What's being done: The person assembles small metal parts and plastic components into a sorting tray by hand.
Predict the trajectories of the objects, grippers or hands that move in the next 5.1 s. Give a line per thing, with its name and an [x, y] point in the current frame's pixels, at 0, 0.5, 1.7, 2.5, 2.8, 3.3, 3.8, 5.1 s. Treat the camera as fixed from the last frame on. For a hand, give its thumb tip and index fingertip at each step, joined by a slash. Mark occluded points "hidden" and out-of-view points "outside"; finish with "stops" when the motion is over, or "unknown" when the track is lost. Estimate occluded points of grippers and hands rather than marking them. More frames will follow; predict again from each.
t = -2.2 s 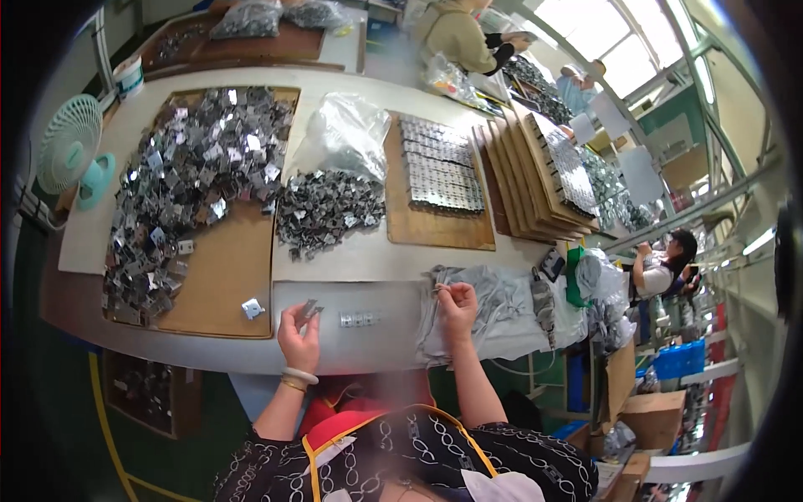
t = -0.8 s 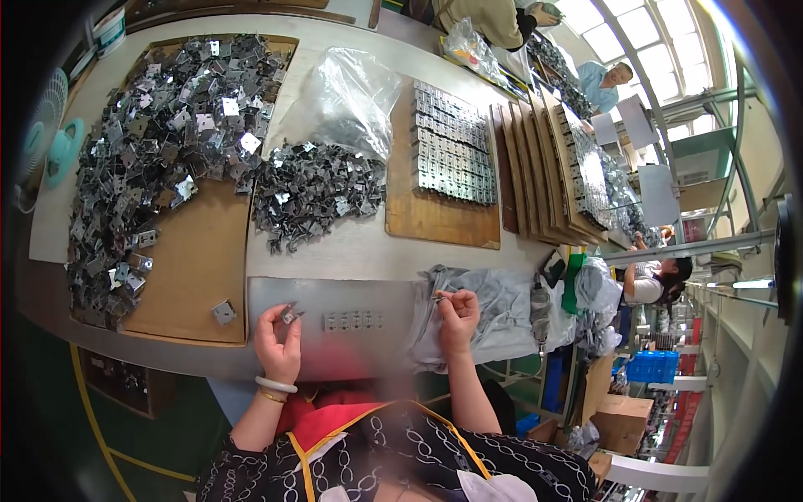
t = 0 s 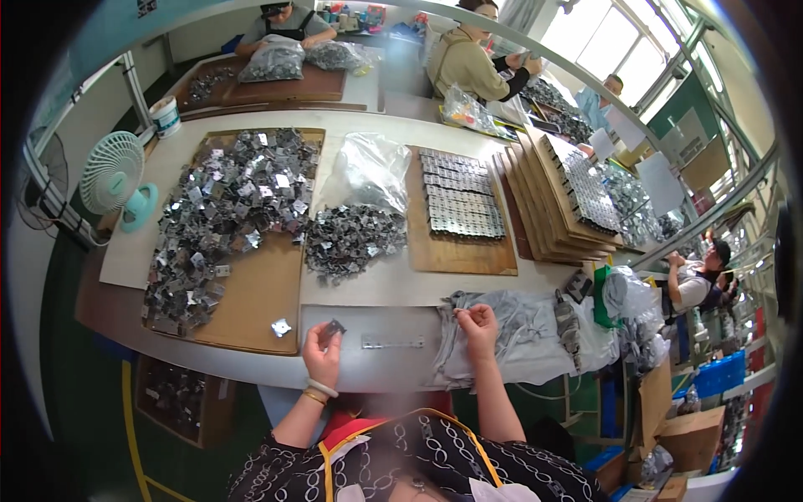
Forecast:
square metal bracket (first): [333, 330] [369, 338] [382, 350] [387, 352] [379, 365] [400, 365] [399, 347] [403, 349]
small metal clip (first): [457, 311] [427, 328] [421, 341] [467, 258] [440, 372] [425, 347] [433, 335] [409, 354]
left hand: [338, 336]/[330, 325] [377, 341]/[371, 326] [383, 357]/[381, 341] [390, 368]/[386, 353] [383, 375]/[378, 360] [399, 374]/[394, 359] [399, 357]/[395, 340] [399, 365]/[397, 355]
right hand: [461, 314]/[472, 311] [432, 326]/[446, 319] [428, 338]/[441, 330] [475, 277]/[501, 238] [446, 368]/[463, 335] [433, 346]/[447, 324] [437, 338]/[455, 325] [408, 358]/[423, 352]

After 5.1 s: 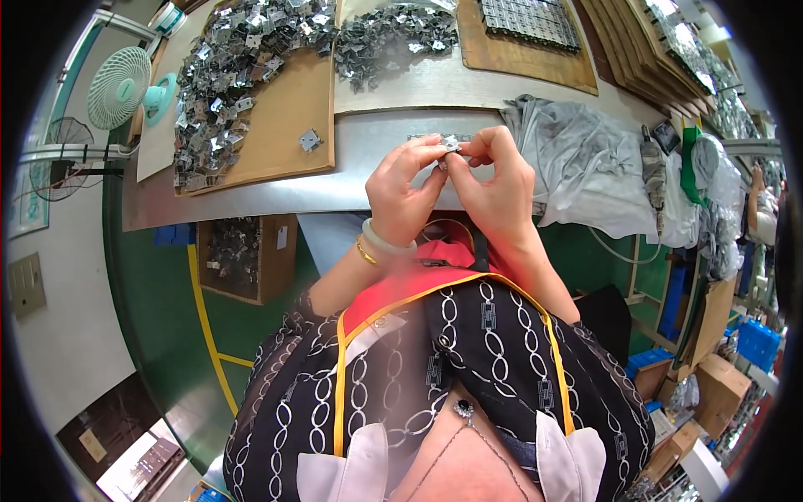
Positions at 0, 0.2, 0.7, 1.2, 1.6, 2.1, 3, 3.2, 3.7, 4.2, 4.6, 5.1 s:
square metal bracket (first): [449, 144] [449, 148] [453, 184] [449, 201] [389, 155] [387, 150] [385, 143] stops
left hand: [445, 167]/[441, 149] [443, 169]/[441, 152] [436, 196]/[444, 185] [434, 211]/[440, 201] [398, 159]/[386, 149] [414, 159]/[411, 138] [408, 166]/[388, 129] [402, 159]/[381, 128] [397, 139]/[395, 121] [421, 157]/[423, 152] [422, 158]/[420, 153] [429, 173]/[427, 170]
right hand: [456, 155]/[475, 148] [454, 159]/[469, 144] [448, 194]/[448, 171] [442, 208]/[445, 188] [481, 158]/[488, 136] [467, 159]/[468, 137] [435, 46]/[433, 42] [437, 52]/[434, 47] [428, 103]/[423, 91] [432, 158]/[429, 148] [432, 155]/[436, 147] [434, 157]/[432, 154]

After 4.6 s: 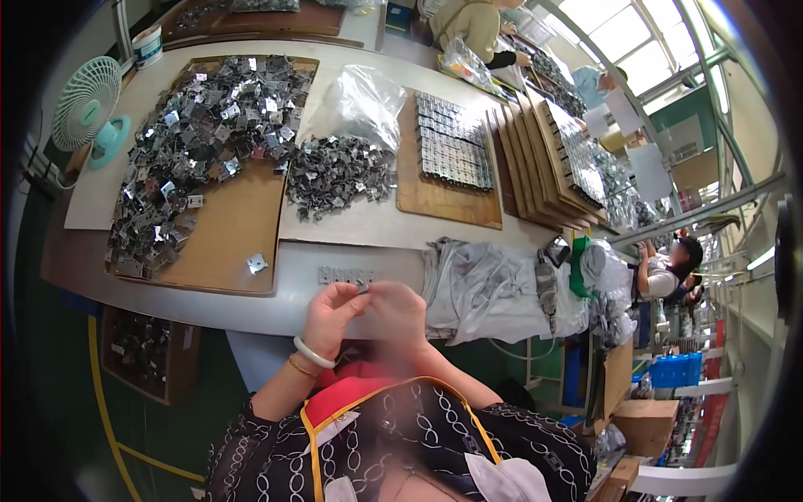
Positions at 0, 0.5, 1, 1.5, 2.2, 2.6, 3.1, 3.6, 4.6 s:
small metal clip (second): [364, 289] [364, 294] [364, 299] [364, 297] [372, 304] [371, 300] [379, 301] [384, 298] [394, 294]
left hand: [361, 296]/[358, 291] [366, 310]/[364, 307] [359, 303]/[359, 301] [362, 301]/[361, 302] [368, 307]/[366, 309] [367, 304]/[365, 303] [372, 307]/[373, 302] [370, 313]/[372, 307] [263, 277]/[267, 263]
right hand: [370, 295]/[373, 287] [370, 295]/[367, 292] [370, 298]/[368, 295] [372, 296]/[373, 289] [379, 307]/[379, 299] [377, 305]/[376, 297] [382, 304]/[388, 290] [379, 311]/[383, 301] [404, 294]/[417, 289]

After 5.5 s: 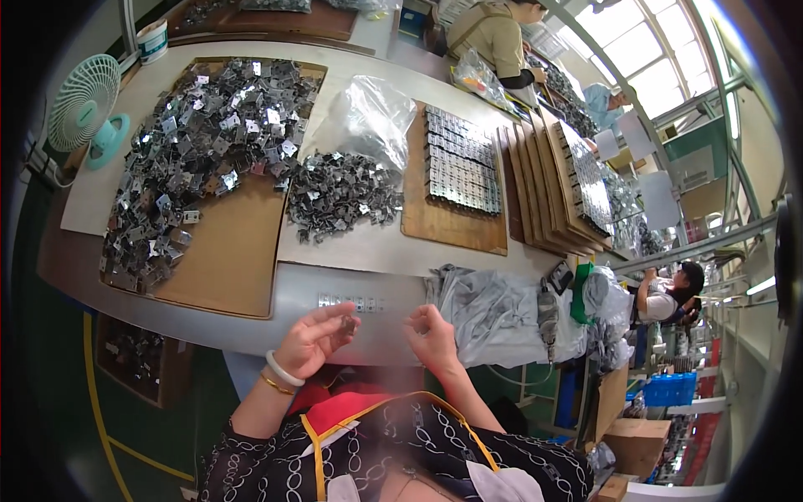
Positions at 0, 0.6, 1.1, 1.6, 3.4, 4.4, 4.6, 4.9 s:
square metal bracket (second): [346, 324] [359, 328] [360, 332] [360, 329] [365, 315] hidden hidden hidden
small metal clip (second): [409, 321] [410, 320] hidden hidden [378, 306] hidden hidden hidden
left hand: [332, 318]/[348, 306] [358, 339]/[359, 317] [358, 342]/[355, 323] [356, 339]/[355, 321] [366, 320]/[362, 301] [366, 321]/[366, 309] [353, 315]/[356, 302] [364, 314]/[365, 301]
right hand: [406, 326]/[414, 317] [407, 323]/[419, 315] [401, 336]/[413, 324] [392, 337]/[404, 328] [382, 308]/[400, 301] [375, 315]/[389, 311] stops

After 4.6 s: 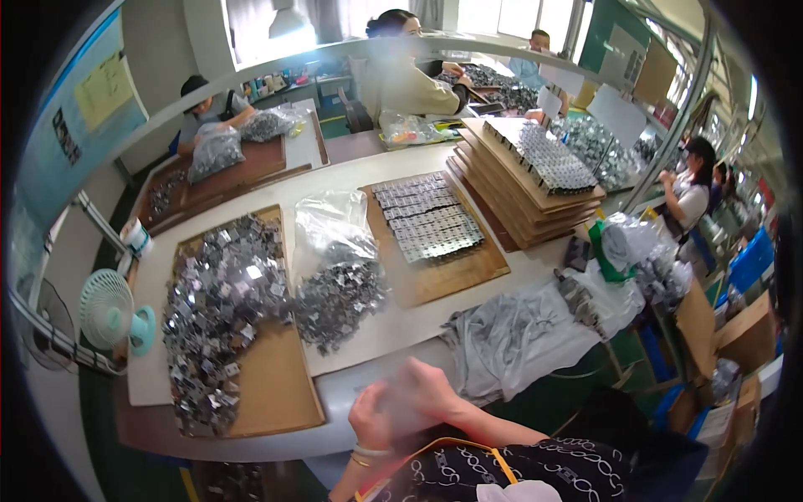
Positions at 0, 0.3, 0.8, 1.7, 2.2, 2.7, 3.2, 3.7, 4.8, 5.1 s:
square metal bracket (second): hidden hidden hidden hidden hidden hidden [491, 423] hidden [431, 368] [417, 384]
left hand: [390, 395]/[386, 385] [397, 391]/[391, 381] [437, 379]/[440, 366] [466, 402]/[474, 391] [456, 408]/[468, 399] [460, 430]/[464, 426] [474, 428]/[487, 423] [461, 442]/[466, 438] [426, 383]/[416, 372] [416, 396]/[401, 385]
right hand: [396, 387]/[406, 379] [402, 387]/[412, 378] [449, 371]/[457, 365] [482, 395]/[491, 389] [477, 413]/[487, 393] [460, 430]/[457, 414] [489, 433]/[491, 418] [463, 439]/[459, 424] [427, 401]/[438, 355] [422, 405]/[436, 362]

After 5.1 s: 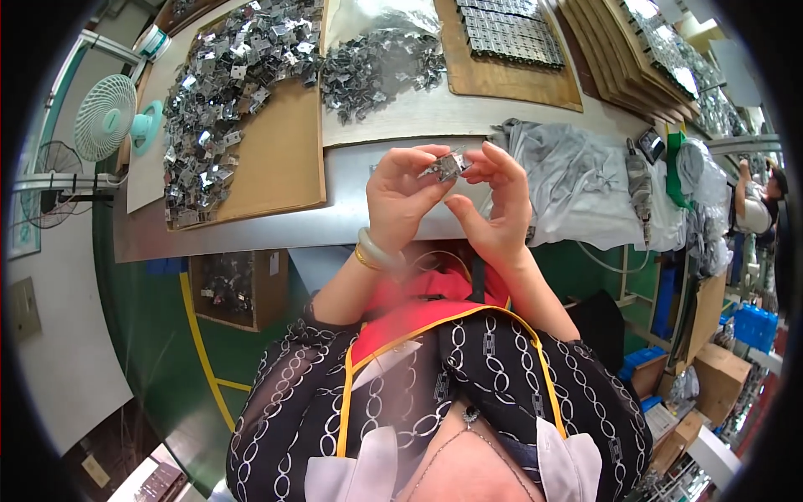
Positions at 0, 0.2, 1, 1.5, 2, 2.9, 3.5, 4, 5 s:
square metal bracket (second): [449, 166] [441, 171] [358, 176] [368, 172] hidden hidden hidden hidden hidden
small metal clip (third): hidden hidden hidden hidden hidden hidden [426, 91] [440, 83] [414, 141]
left hand: [443, 182]/[429, 160] [436, 189]/[421, 165] [363, 183]/[357, 161] [373, 187]/[366, 154] [409, 190]/[403, 165] [396, 184]/[385, 161] [390, 179]/[384, 162] [399, 165]/[395, 150] [399, 146]/[407, 138]
right hand: [447, 197]/[485, 143] [447, 194]/[473, 142] [483, 163]/[491, 146] [447, 179]/[450, 142] [449, 183]/[451, 156] [420, 77]/[419, 74] [431, 87]/[429, 77] [441, 73]/[440, 72] [414, 129]/[417, 116]

